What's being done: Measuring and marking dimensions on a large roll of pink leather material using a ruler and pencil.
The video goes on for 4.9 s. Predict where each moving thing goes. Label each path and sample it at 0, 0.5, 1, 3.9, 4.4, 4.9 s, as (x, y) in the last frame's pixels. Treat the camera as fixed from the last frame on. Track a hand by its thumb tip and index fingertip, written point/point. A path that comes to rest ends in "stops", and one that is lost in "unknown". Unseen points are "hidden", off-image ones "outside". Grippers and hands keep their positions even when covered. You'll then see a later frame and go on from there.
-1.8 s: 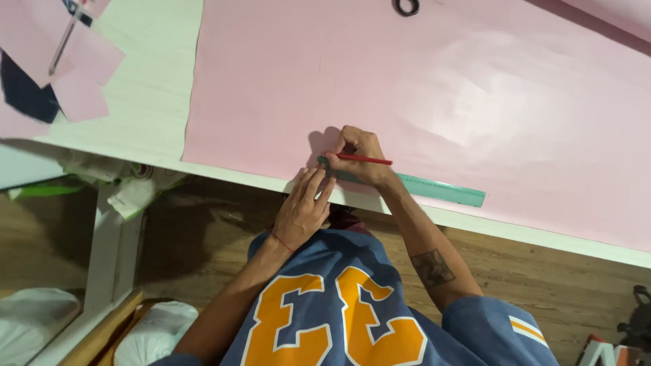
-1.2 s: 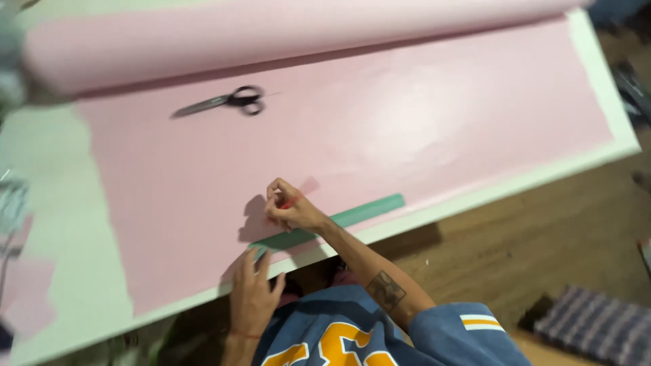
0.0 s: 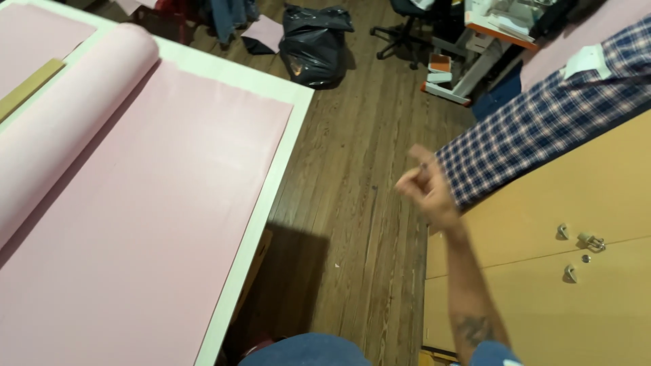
right hand: (399, 186)/(413, 149) outside (442, 103)/(454, 74) unknown

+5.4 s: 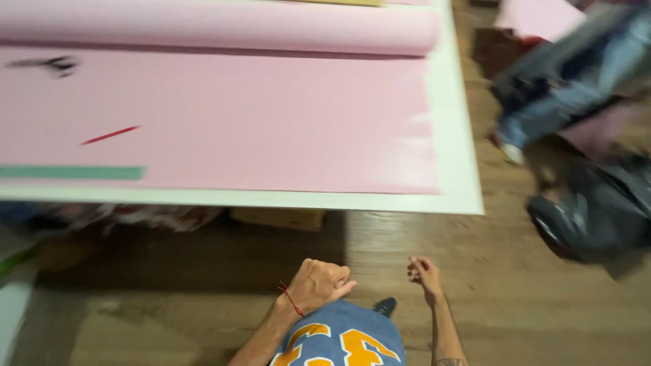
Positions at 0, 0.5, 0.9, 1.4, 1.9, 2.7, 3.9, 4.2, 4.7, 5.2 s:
red pencil: (111, 135) (111, 135) (111, 135) (133, 122) (176, 155) (167, 161) (271, 246) (294, 275) (275, 240) (319, 275)
black-handled scissors: (49, 64) (49, 64) (49, 64) (49, 64) (50, 39) (94, 33) hidden hidden hidden hidden
left hand: (350, 283)/(332, 287) (177, 272)/(160, 278) (78, 219)/(67, 223) (31, 126)/(33, 121) outside/(21, 19) (60, 23)/(66, 16) (179, 124)/(179, 113) (225, 190)/(233, 170) (241, 187)/(250, 171) (283, 204)/(293, 194)
right hand: (413, 260)/(410, 259) (206, 223)/(209, 221) (103, 142)/(103, 133) (111, 112)/(114, 110) (130, 145)/(129, 142) (122, 156)/(121, 152) (246, 260)/(244, 254) (269, 288)/(268, 282) (253, 250)/(252, 249) (301, 278)/(303, 276)

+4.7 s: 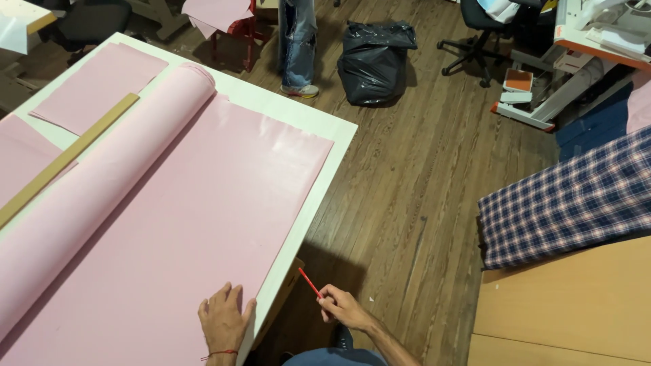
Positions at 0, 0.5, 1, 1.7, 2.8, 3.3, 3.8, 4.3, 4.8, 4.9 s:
red pencil: (314, 288) (357, 252) (534, 111) (477, 124) (511, 78) (460, 76) (427, 71) (384, 79) (361, 63) (355, 76)
black garbage bag: (375, 63) (375, 63) (375, 63) (375, 63) (375, 63) (375, 63) (357, 71) (374, 65) (367, 72) (367, 77)
left hand: (254, 302)/(239, 289) (290, 257)/(284, 246) (331, 120)/(366, 118) (371, 122)/(396, 129) (329, 27)/(316, 11) (375, 46)/(374, 49) (355, 74)/(346, 75) (340, 80)/(331, 77) (346, 117)/(344, 116) (345, 116)/(342, 115)
right hand: (322, 300)/(320, 303) (356, 267)/(355, 265) (522, 119)/(508, 132) (460, 132)/(443, 133) (500, 72)/(521, 61) (448, 78)/(441, 83) (420, 71)/(419, 78) (389, 84)/(388, 85) (362, 69)/(359, 69) (359, 82)/(357, 83)

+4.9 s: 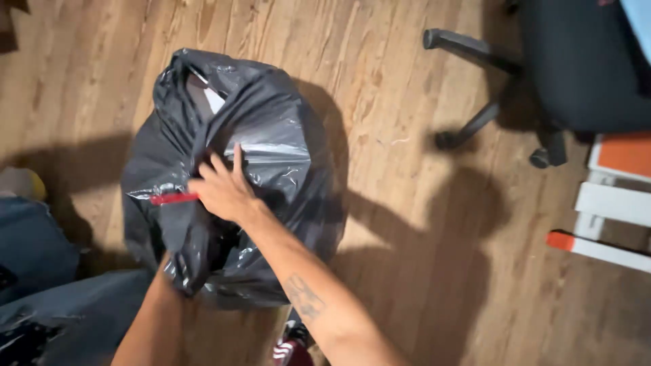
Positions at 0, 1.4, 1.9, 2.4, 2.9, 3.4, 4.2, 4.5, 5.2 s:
red pencil: (178, 198) (385, 324) outside outside outside outside outside outside outside
black garbage bag: (232, 178) (205, 178) stops
left hand: (183, 242)/(179, 236) (192, 173)/(191, 164) outside outside outside outside outside outside outside
right hand: (204, 196)/(199, 192) (365, 318)/(353, 302) outside outside outside outside outside outside outside

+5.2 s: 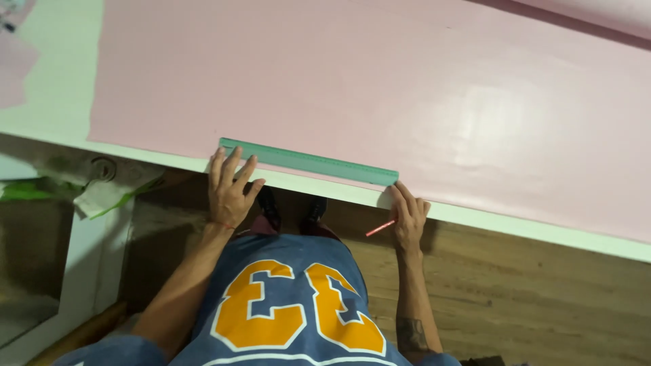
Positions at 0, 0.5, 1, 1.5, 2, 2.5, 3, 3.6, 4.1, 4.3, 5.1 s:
red pencil: (384, 227) (364, 200) (339, 192) (500, 286) (540, 304) (597, 331) (627, 275) (606, 190) outside outside (579, 181)
green plastic ruler: (309, 164) (269, 160) (234, 181) (410, 201) (457, 234) (531, 262) (575, 210) (548, 172) (532, 164) (558, 164) (564, 143)
left hand: (266, 179)/(257, 158) (211, 169)/(202, 156) (254, 140)/(251, 110) (144, 75)/(143, 62) (394, 192)/(401, 180) (458, 211)/(460, 191) (509, 171)/(508, 152) (480, 161)/(468, 146) (480, 181)/(481, 158) (486, 196)/(491, 172) (520, 175)/(517, 147)
right hand: (399, 201)/(390, 185) (364, 186)/(362, 168) (318, 204)/(326, 210) (482, 266)/(477, 262) (521, 285)/(515, 279) (574, 313)/(579, 305) (608, 258)/(617, 253) (594, 193)/(599, 182) outside (635, 190)/(614, 180) (589, 179)/(597, 156)

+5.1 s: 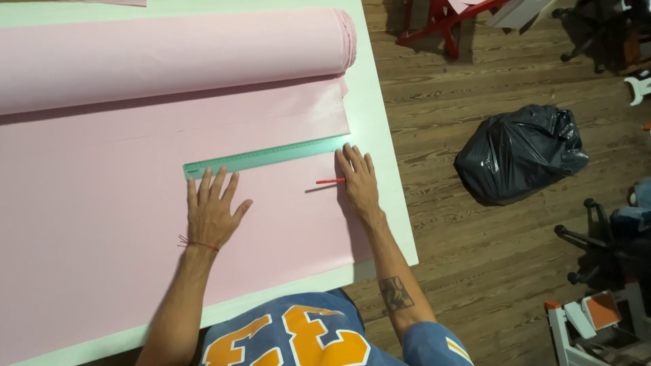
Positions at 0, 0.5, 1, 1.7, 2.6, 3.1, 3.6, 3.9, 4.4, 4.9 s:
red pencil: (334, 181) (338, 171) (338, 171) (337, 168) (346, 168) (353, 164) (349, 154) (388, 145) (262, 122) (221, 129)
green plastic ruler: (267, 157) (271, 143) (273, 141) (274, 138) (274, 146) (315, 141) (290, 137) (280, 132) (283, 134) (268, 134)
left hand: (252, 201)/(235, 174) (254, 190)/(238, 161) (257, 190)/(237, 160) (258, 190)/(235, 156) (268, 194)/(245, 163) unknown
right hand: (345, 174)/(336, 150) (346, 161)/(341, 138) (347, 159)/(345, 137) (348, 155)/(345, 135) (352, 154)/(353, 136) (365, 155)/(365, 137) (360, 145)/(357, 131) (369, 135)/(379, 129) (225, 130)/(233, 121) (191, 140)/(198, 135)

